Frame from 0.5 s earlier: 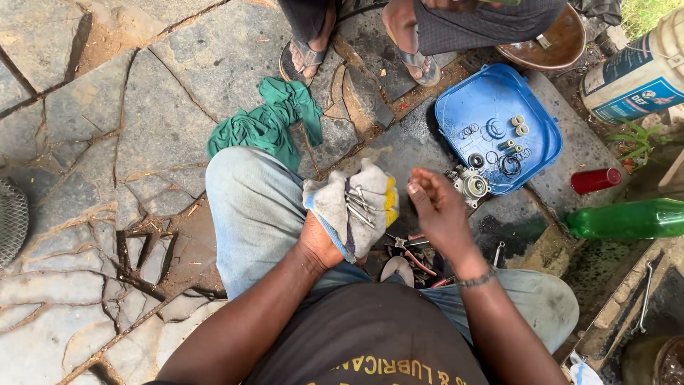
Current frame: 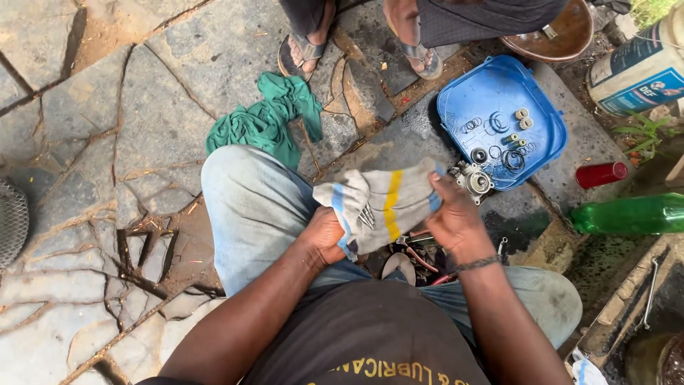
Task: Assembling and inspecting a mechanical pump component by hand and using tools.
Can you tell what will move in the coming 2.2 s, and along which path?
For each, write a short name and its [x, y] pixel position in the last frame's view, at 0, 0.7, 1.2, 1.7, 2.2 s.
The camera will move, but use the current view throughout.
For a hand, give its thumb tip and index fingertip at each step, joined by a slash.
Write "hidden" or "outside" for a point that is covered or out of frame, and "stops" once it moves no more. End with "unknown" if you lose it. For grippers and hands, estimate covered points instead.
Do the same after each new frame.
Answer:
white cloth with blue and yellow stripes: [381, 204] [351, 184] [340, 191] [356, 204] [358, 202]
left hand: [356, 198]/[370, 196] [344, 178]/[368, 176] [342, 176]/[366, 176] [361, 197]/[367, 195] [358, 206]/[360, 203]
right hand: [432, 183]/[418, 177] [336, 226]/[355, 184] [350, 250]/[357, 218] [372, 207]/[364, 196] [372, 203]/[370, 191]

